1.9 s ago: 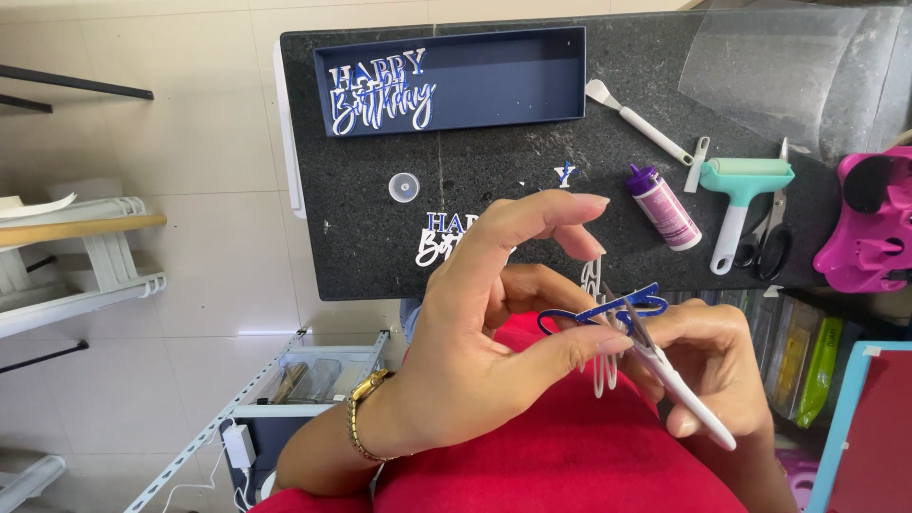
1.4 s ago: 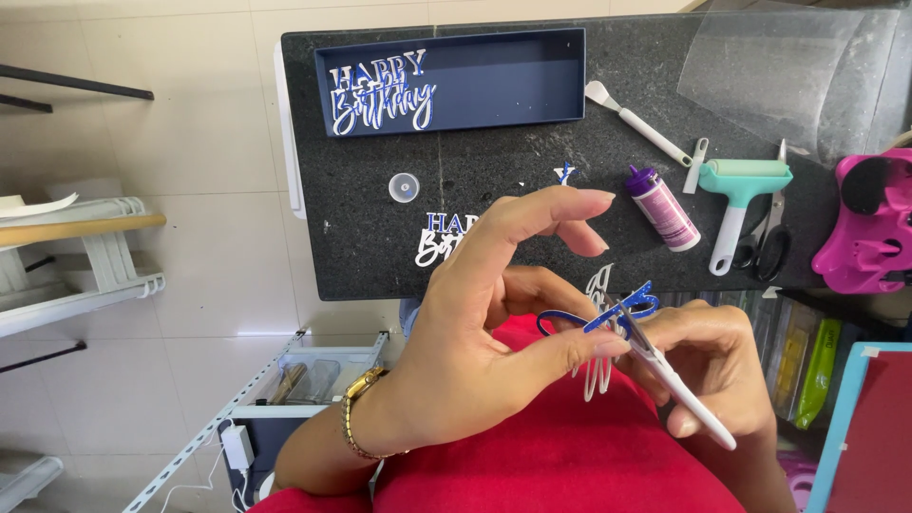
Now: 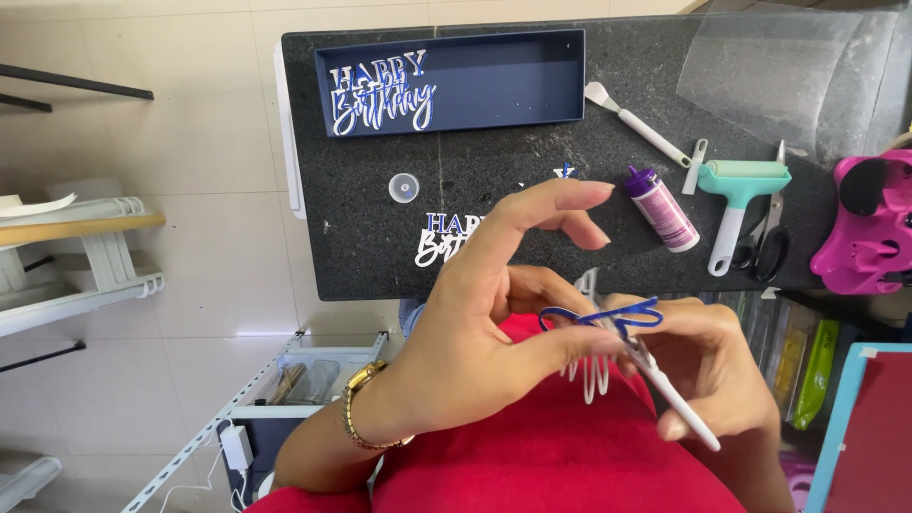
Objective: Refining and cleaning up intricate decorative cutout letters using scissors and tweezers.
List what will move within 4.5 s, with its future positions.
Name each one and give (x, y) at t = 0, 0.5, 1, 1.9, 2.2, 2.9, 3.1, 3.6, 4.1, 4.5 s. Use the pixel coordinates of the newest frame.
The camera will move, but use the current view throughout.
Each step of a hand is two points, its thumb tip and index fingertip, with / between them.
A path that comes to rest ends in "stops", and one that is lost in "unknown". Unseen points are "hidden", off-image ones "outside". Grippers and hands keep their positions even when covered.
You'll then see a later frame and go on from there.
blue and white Birthday lettering cutout: (596, 325) (536, 295) (567, 295) (596, 331) (596, 325) (592, 326) (590, 326) (583, 323) stops
small white scissors: (653, 372) (613, 224) (565, 197) stops
left hand: (616, 342)/(598, 197) (548, 306)/(512, 178) (566, 311)/(543, 195) (615, 348)/(591, 211) (611, 343)/(588, 210) (605, 319)/(590, 214) (604, 319)/(588, 210) (599, 314)/(578, 211) stops
right hand: (670, 437)/(611, 341) (613, 252)/(620, 225) (573, 219)/(577, 208) (627, 311)/(609, 309) (628, 323)/(609, 314) (624, 322)/(603, 316) (621, 322)/(604, 315) (613, 301)/(608, 306) (615, 293)/(618, 300) (616, 297)/(617, 301)

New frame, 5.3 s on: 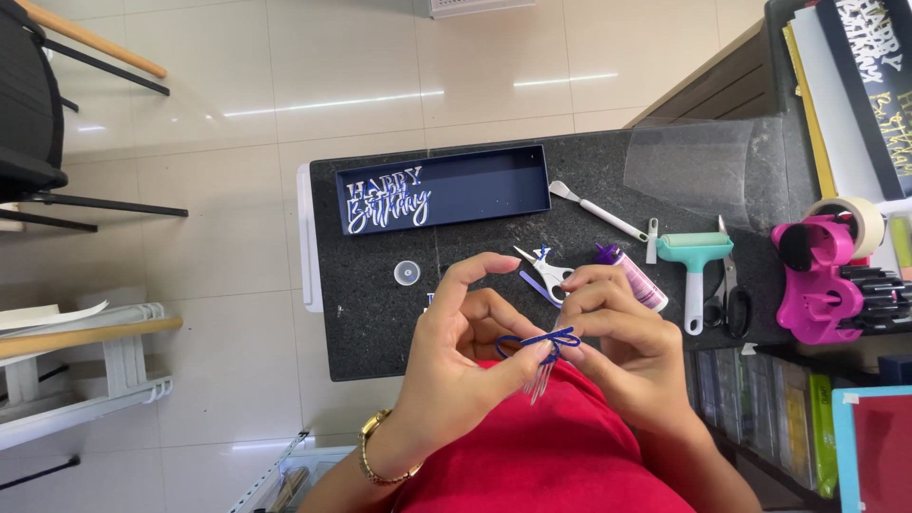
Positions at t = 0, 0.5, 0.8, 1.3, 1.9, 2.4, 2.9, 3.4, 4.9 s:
blue and white Birthday lettering cutout: (543, 351) (542, 334) (548, 333) (530, 334) (476, 356) (395, 414) (382, 408) (396, 390) (510, 290)
left hand: (548, 347)/(519, 269) (550, 345)/(523, 277) (549, 343)/(524, 272) (524, 324)/(494, 260) (421, 374)/(396, 301) (355, 408)/(343, 388) (341, 408)/(332, 384) (327, 391)/(312, 334) (479, 277)/(498, 235)
right hand: (561, 347)/(556, 344) (556, 340)/(556, 339) (560, 339)/(560, 338) (607, 260)/(598, 280) (498, 371)/(496, 351) (447, 420)/(430, 397) (431, 424)/(429, 394) (440, 414)/(433, 404) unknown

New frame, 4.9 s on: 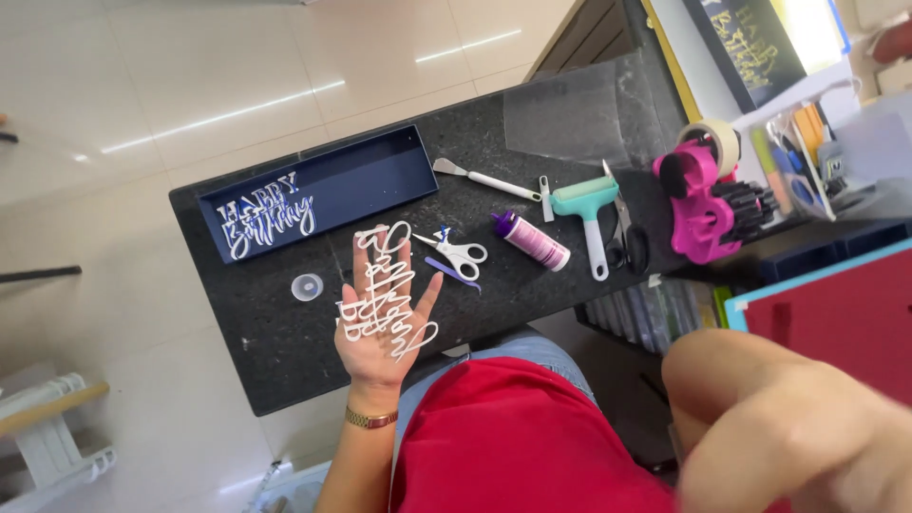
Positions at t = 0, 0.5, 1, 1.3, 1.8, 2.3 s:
blue and white Birthday lettering cutout: (383, 292) (380, 313) (347, 337) (316, 354) (298, 375) (313, 378)
pink glue bottle with purple cap: (532, 241) (527, 246) (592, 204) (561, 224) (508, 331) (530, 320)
left hand: (344, 286)/(359, 238) (299, 350)/(346, 271) (258, 393)/(310, 296) (237, 393)/(281, 316) (180, 405)/(289, 316) (249, 397)/(320, 313)

